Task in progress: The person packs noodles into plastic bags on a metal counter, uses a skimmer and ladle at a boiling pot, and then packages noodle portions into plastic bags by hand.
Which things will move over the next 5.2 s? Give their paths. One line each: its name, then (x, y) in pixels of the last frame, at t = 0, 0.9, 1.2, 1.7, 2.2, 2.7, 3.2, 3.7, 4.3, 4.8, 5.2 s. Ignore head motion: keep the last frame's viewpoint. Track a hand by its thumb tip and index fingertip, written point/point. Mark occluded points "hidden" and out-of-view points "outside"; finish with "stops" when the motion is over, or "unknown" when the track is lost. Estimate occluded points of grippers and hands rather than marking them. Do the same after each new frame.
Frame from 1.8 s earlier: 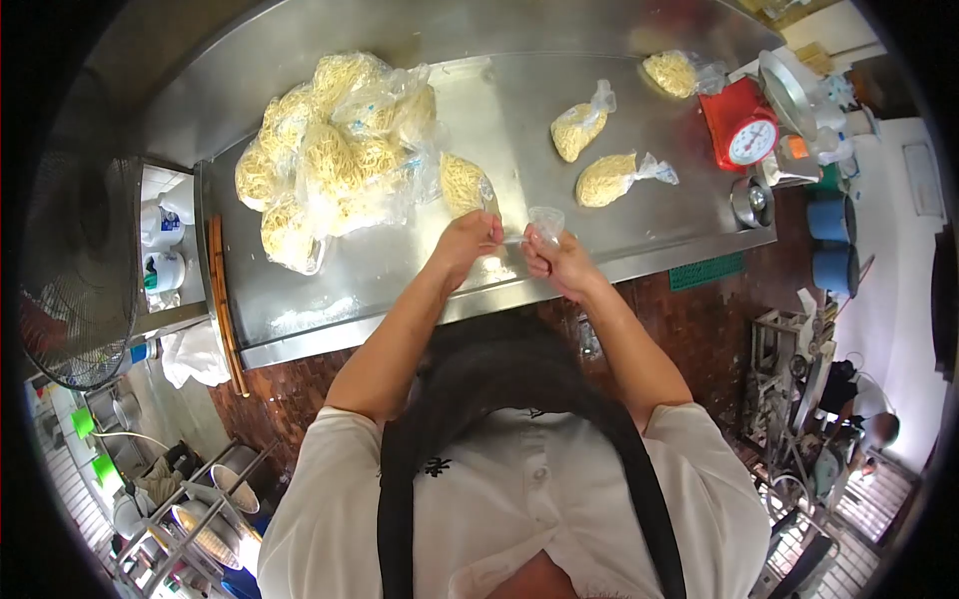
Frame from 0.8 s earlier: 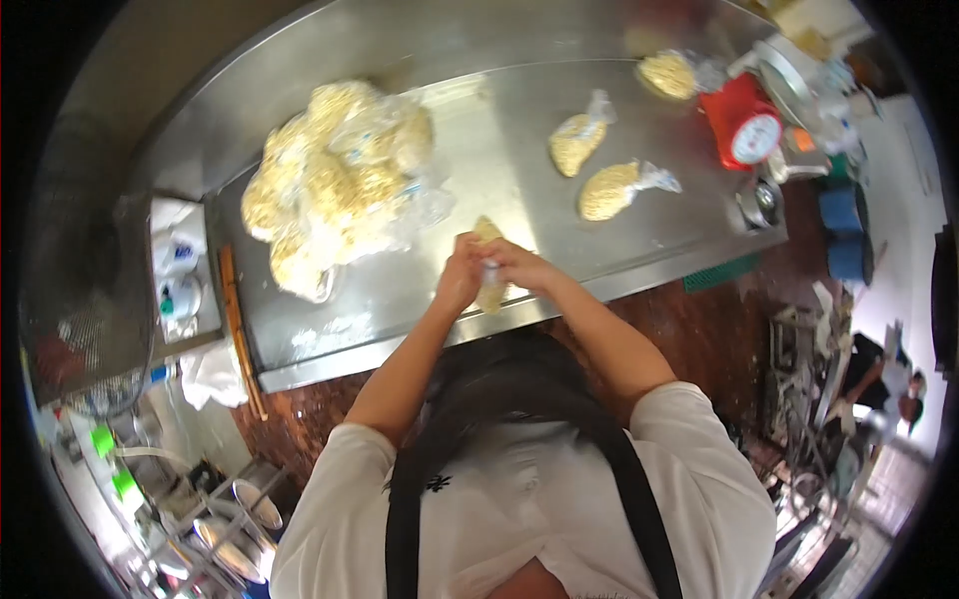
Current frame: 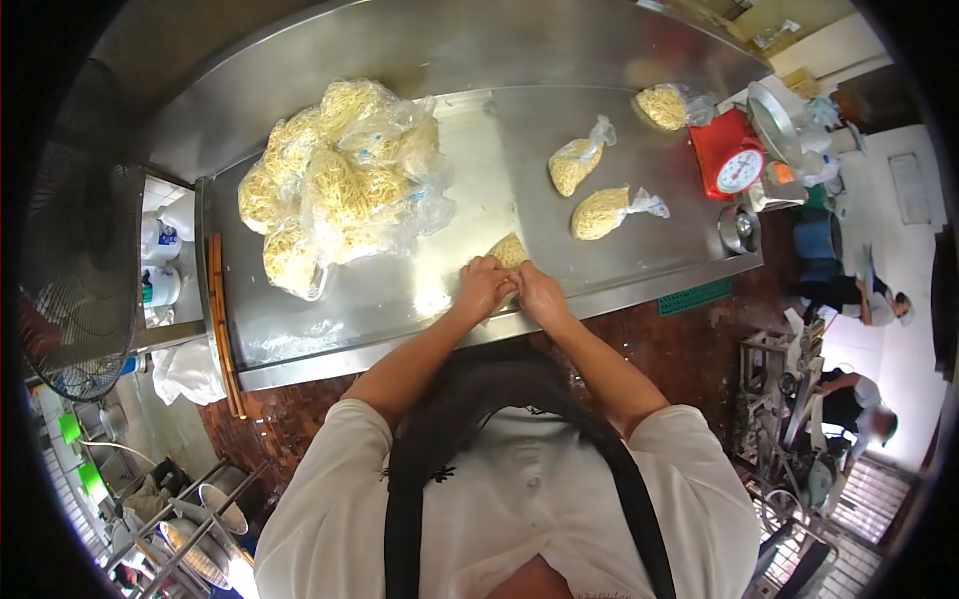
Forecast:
clear plastic bag of noodles: (508, 264) (586, 249) stops
clear plastic bag of noodles: (337, 192) (407, 244) (473, 266) (465, 273) (498, 240) (476, 250) (488, 287) (466, 307) (474, 291) (598, 184) (574, 154)
clear plastic bag of noodles: hidden hidden (368, 198) (368, 198) (368, 198) (368, 198) (368, 198) (368, 198) (368, 198) (365, 207) (413, 289)
left hand: (512, 287)/(513, 275) (425, 213)/(424, 205) (456, 267)/(451, 241) (485, 219)/(491, 222) (468, 247)/(463, 215) (489, 270)/(495, 279) (461, 279)/(467, 267) (465, 276)/(468, 266) (451, 263)/(445, 232) (357, 181)/(363, 193) (382, 217)/(392, 213)
right hand: (513, 275)/(522, 271) (427, 289)/(451, 215) (446, 279)/(442, 260) (466, 279)/(485, 271) (495, 257)/(495, 244) (523, 299)/(516, 290) (482, 277)/(483, 262) (479, 297)/(472, 281) (514, 257)/(513, 267) (597, 215)/(601, 209) (424, 273)/(424, 241)

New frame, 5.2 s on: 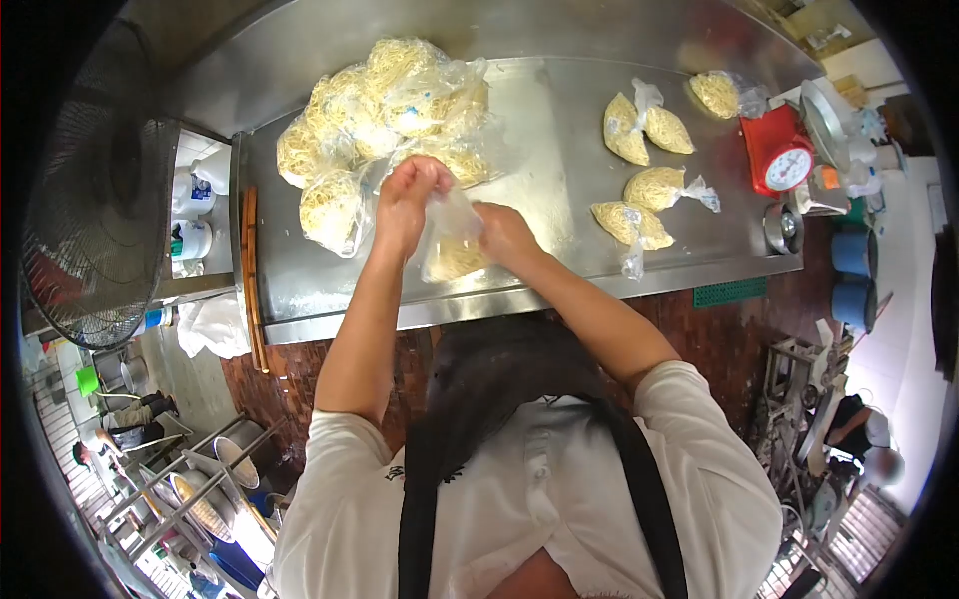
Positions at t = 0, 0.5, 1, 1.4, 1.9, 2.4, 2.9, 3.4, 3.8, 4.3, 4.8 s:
clear plastic bag of noodles: (456, 247) (520, 224) (525, 196) (545, 219) (518, 195) (511, 228) (513, 232) (519, 241) (660, 156) (675, 167) (675, 167)
clear plastic bag of noodles: (454, 160) (454, 160) (454, 160) (454, 160) (454, 160) (454, 160) (454, 160) (454, 160) (436, 165) (540, 243) (530, 226)
left hand: (430, 169)/(440, 165) (501, 184)/(510, 168) (555, 244)/(514, 187) (530, 208)/(522, 172) (541, 231)/(541, 243) (509, 244)/(516, 234) (505, 232)/(512, 216) (522, 246)/(525, 231) (485, 158)/(477, 143) (505, 225)/(493, 189) (509, 177)/(519, 181)
right hand: (468, 233)/(470, 200) (514, 250)/(543, 182) (560, 166)/(544, 173) (575, 164)/(558, 180) (569, 249)/(560, 257) (524, 218)/(526, 209) (515, 239)/(513, 231) (540, 233)/(541, 229) (679, 205)/(694, 199) (517, 222)/(527, 203) (511, 244)/(524, 193)

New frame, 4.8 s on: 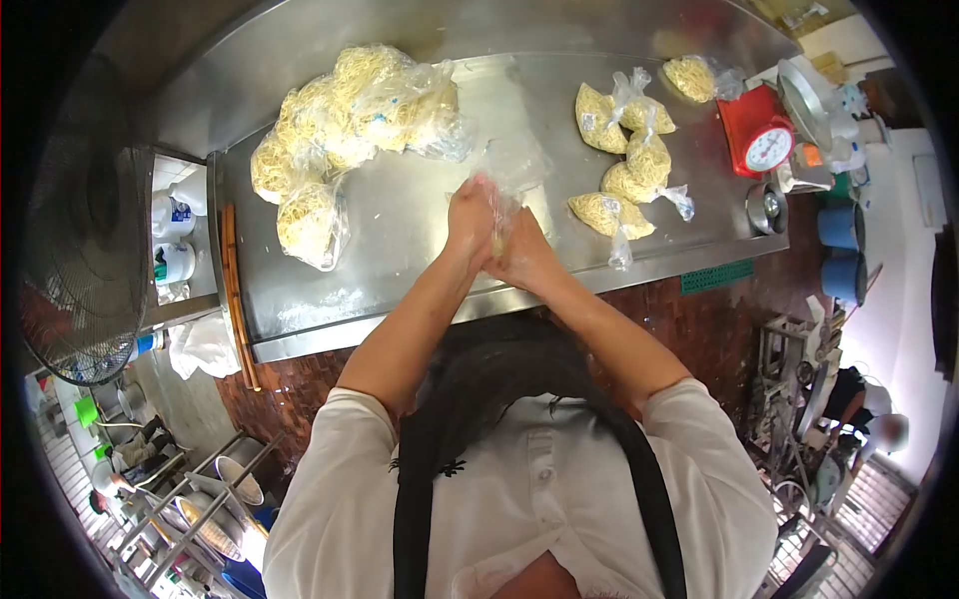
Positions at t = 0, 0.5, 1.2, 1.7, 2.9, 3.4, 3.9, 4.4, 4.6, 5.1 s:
clear plastic bag of noodles: (502, 229) (472, 196) (490, 210) (506, 250) (581, 160) stops
clear plastic bag of noodles: hidden hidden hidden (373, 78) (360, 81) (447, 205) (487, 229) (486, 230) (500, 215) (493, 199)
left hand: (480, 179)/(490, 183) (526, 231)/(484, 177) (501, 243)/(498, 250) (475, 238)/(481, 223) (347, 45)/(356, 48) (429, 202)/(423, 166) (464, 199)/(458, 156) (477, 157)/(488, 157) (490, 182)/(478, 165) (434, 169)/(430, 173)
right hand: (486, 247)/(496, 195) (507, 159)/(490, 167) (529, 247)/(521, 237) (495, 236)/(497, 218) (486, 230)/(501, 172) (437, 201)/(440, 186) (469, 210)/(472, 187) (469, 223)/(477, 171) (486, 204)/(489, 189) (477, 222)/(473, 194)

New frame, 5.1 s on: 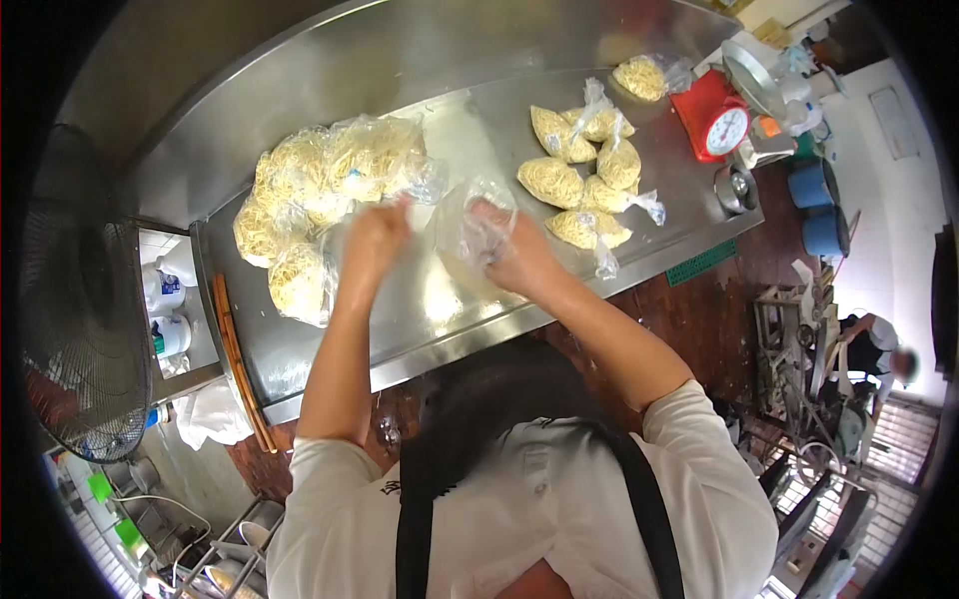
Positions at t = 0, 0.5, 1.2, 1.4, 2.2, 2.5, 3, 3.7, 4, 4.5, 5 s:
clear plastic bag of noodles: (477, 237) (482, 275) (497, 264) (494, 274) (600, 131) (602, 141) stops
clear plastic bag of noodles: hidden (400, 154) (400, 154) (400, 154) (400, 154) (395, 144) (497, 280) (494, 250) (475, 212) (484, 260) (467, 242)
left hand: (416, 216)/(413, 220) (472, 272)/(472, 270) (477, 274)/(469, 252) (486, 275)/(486, 261) (478, 179)/(469, 142) (434, 148)/(435, 153) (489, 261)/(482, 234) (504, 274)/(474, 235) (441, 193)/(447, 208) (471, 254)/(471, 253) (448, 253)/(448, 235)
right hand: (466, 261)/(458, 236) (479, 248)/(479, 243) (491, 282)/(483, 264) (504, 288)/(492, 270) (572, 200)/(573, 196) (515, 241)/(520, 205) (480, 264)/(474, 237) (481, 244)/(481, 225) (486, 230)/(483, 205) (484, 232)/(486, 227) (468, 251)/(464, 231)

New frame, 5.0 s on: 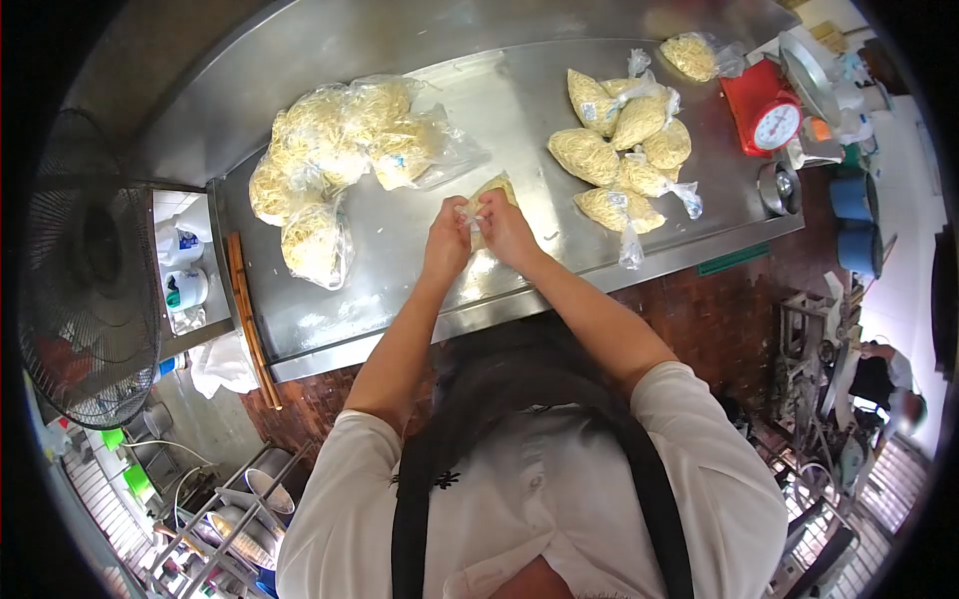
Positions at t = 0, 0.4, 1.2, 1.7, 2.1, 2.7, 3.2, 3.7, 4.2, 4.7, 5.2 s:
clear plastic bag of noodles: (487, 213) (493, 218) (654, 152) stops
clear plastic bag of noodles: (406, 153) (406, 153) (396, 144) (482, 231) (548, 237) (532, 217) (506, 214) (512, 225) (498, 240) (510, 269) (661, 112)
left hand: (463, 224)/(465, 205) (490, 236)/(490, 228) (426, 132)/(432, 138) (475, 251)/(456, 206) (534, 210)/(530, 189) (526, 226)/(498, 181) (489, 221)/(485, 215) (493, 242)/(496, 239) (472, 238)/(470, 216) (510, 245)/(512, 240) (405, 121)/(366, 100)
right hand: (486, 223)/(483, 202) (508, 237)/(506, 229) (487, 204)/(505, 153) (443, 250)/(434, 225) (527, 215)/(534, 178) (522, 188)/(523, 168) (501, 206)/(507, 194) (510, 227)/(507, 214) (496, 236)/(493, 220) (518, 238)/(515, 233) (636, 164)/(641, 154)

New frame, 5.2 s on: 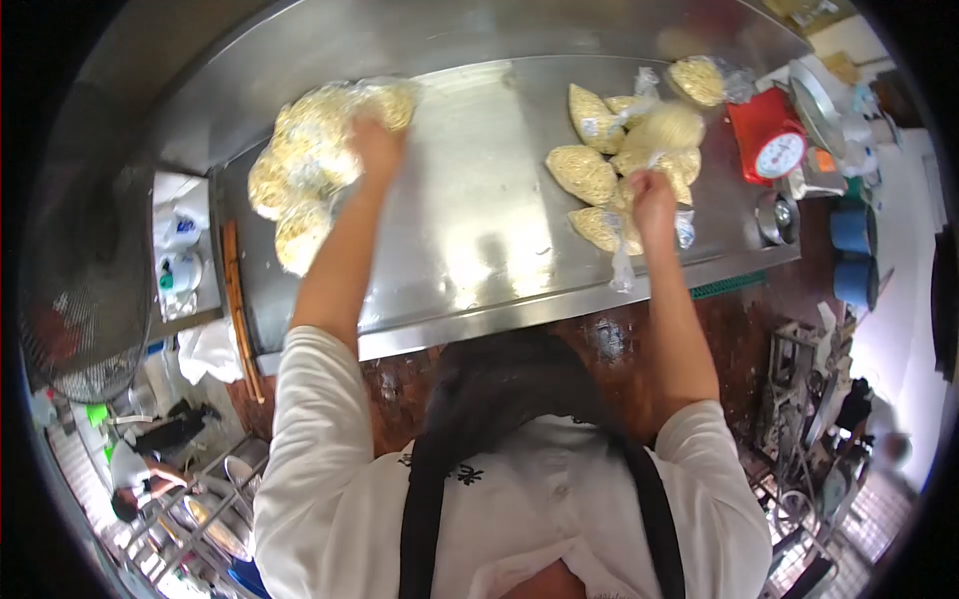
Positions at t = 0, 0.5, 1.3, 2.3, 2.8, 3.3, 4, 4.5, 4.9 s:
clear plastic bag of noodles: (661, 135) (500, 199) (501, 186) stops
clear plastic bag of noodles: (328, 123) (307, 131) (474, 248) (463, 243) (475, 269) (465, 235) (545, 256) (554, 125) (554, 125)
clear plastic bag of noodles: (303, 237) (303, 237) (303, 237) (303, 237) (303, 237) (303, 237) (303, 237) (294, 238) (388, 240)
left hand: (406, 126)/(369, 102) (308, 78)/(315, 80) (470, 233)/(474, 221) (448, 241)/(452, 230) (466, 261)/(468, 255) (453, 253)/(446, 234) (524, 231)/(526, 211) (313, 244)/(305, 235) (343, 264)/(332, 219)
right hand: (631, 186)/(638, 176) (515, 235)/(522, 207) (460, 264)/(466, 218) (462, 279)/(452, 258) (481, 228)/(478, 214) (476, 253)/(471, 228) (537, 206)/(535, 205) (493, 243)/(496, 234) (381, 249)/(382, 235)

